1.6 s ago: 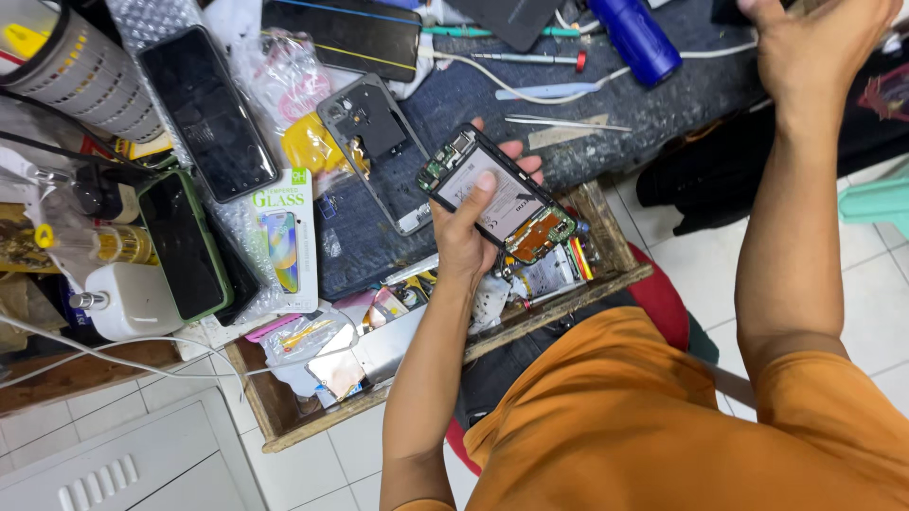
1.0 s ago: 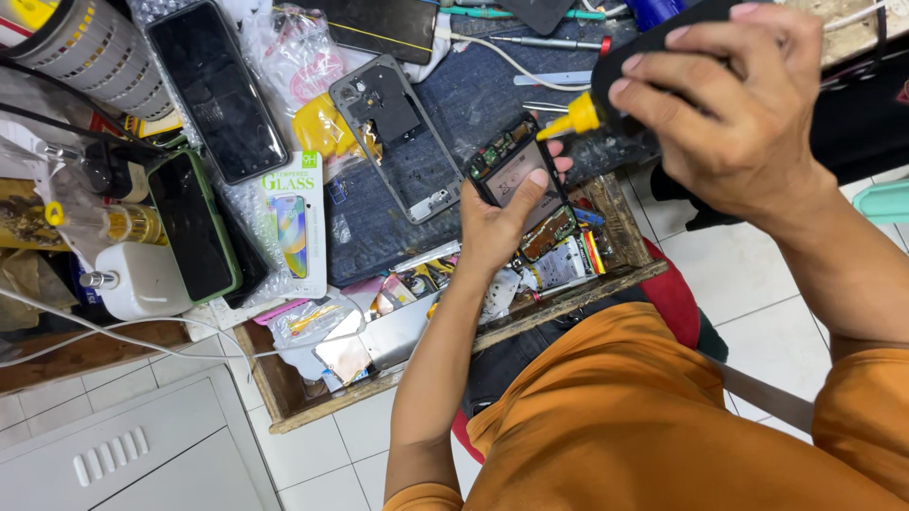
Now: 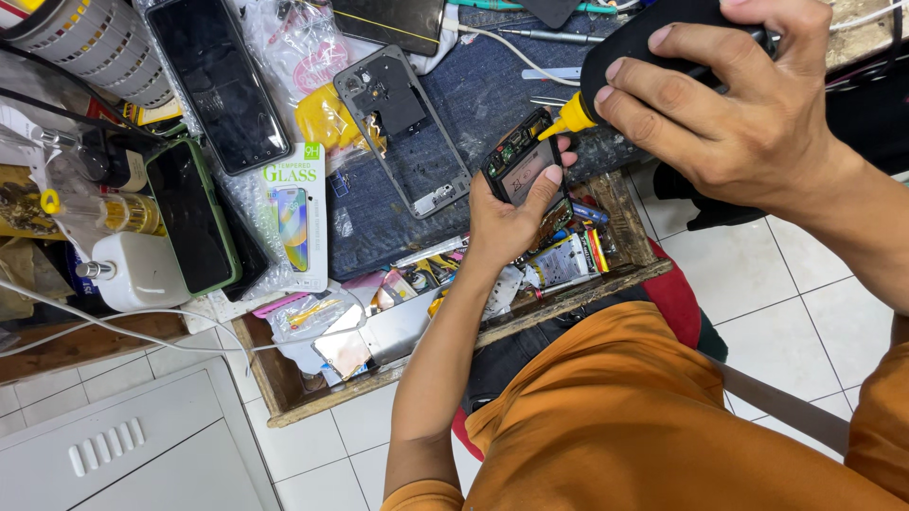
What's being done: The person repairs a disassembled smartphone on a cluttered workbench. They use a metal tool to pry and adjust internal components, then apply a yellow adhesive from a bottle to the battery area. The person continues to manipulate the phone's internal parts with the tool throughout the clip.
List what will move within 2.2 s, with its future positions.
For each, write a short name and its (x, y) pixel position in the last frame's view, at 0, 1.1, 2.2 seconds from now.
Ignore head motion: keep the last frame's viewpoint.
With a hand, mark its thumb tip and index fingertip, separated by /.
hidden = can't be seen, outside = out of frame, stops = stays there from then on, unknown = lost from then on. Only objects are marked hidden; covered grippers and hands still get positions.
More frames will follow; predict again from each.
black bottle with yellow nozzle: (653, 60) (650, 71) (640, 78)
right hand: (631, 109)/(610, 82) (633, 118)/(609, 95) (622, 134)/(595, 108)

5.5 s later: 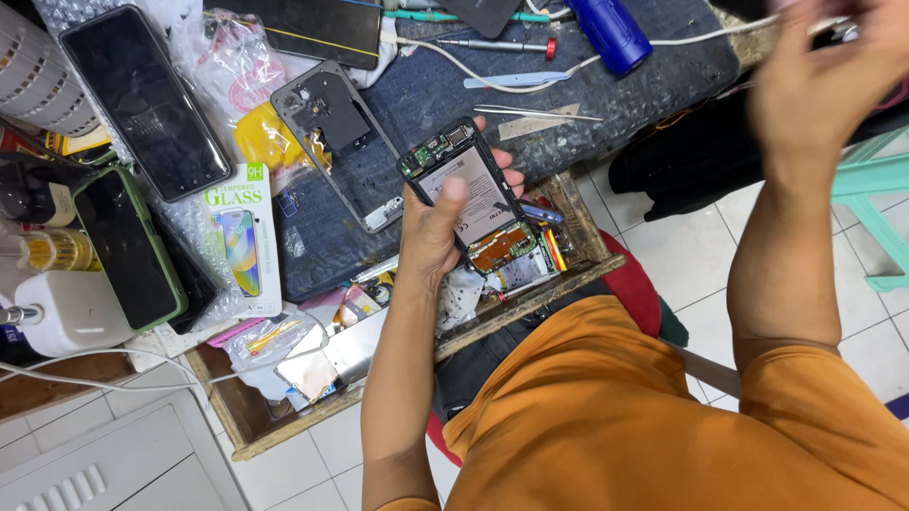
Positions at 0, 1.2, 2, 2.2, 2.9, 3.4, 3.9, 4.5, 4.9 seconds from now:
disassembled smartphone with exposed battery: (467, 196) (468, 190) (468, 182) (476, 189) (478, 194) (480, 199) (487, 192) (499, 192) (505, 186)
metal tweezers: (538, 114) (588, 167) (565, 191) (591, 172) (561, 168) (549, 130) (561, 105) (577, 101) (678, 83)
left hand: (459, 184)/(479, 123) (485, 172)/(467, 119) (493, 168)/(473, 121) (498, 176)/(489, 139) (507, 186)/(502, 164) (509, 188)/(511, 163) (518, 196)/(515, 169) (527, 208)/(527, 183) (533, 198)/(531, 145)

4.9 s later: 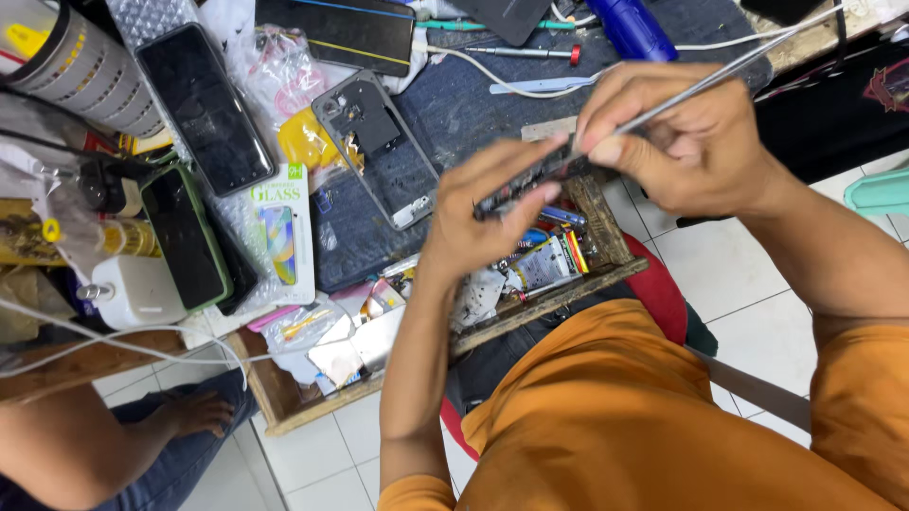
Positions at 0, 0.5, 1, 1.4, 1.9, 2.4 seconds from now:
disassembled smartphone with exposed battery: (528, 182) (491, 122) (477, 134) (480, 129) (484, 129) (484, 121)
metal tweezers: (703, 85) (631, 56) (592, 52) (600, 109) (616, 161) (577, 208)
left hand: (555, 194)/(555, 143) (532, 125)/(436, 80) (532, 129)/(495, 107) (534, 126)/(499, 103) (537, 129)/(503, 105) (543, 126)/(504, 96)
right hand: (597, 147)/(591, 143) (560, 75)/(566, 80) (531, 87)/(538, 86) (541, 106)/(549, 102) (563, 131)/(571, 119) (545, 136)/(550, 124)

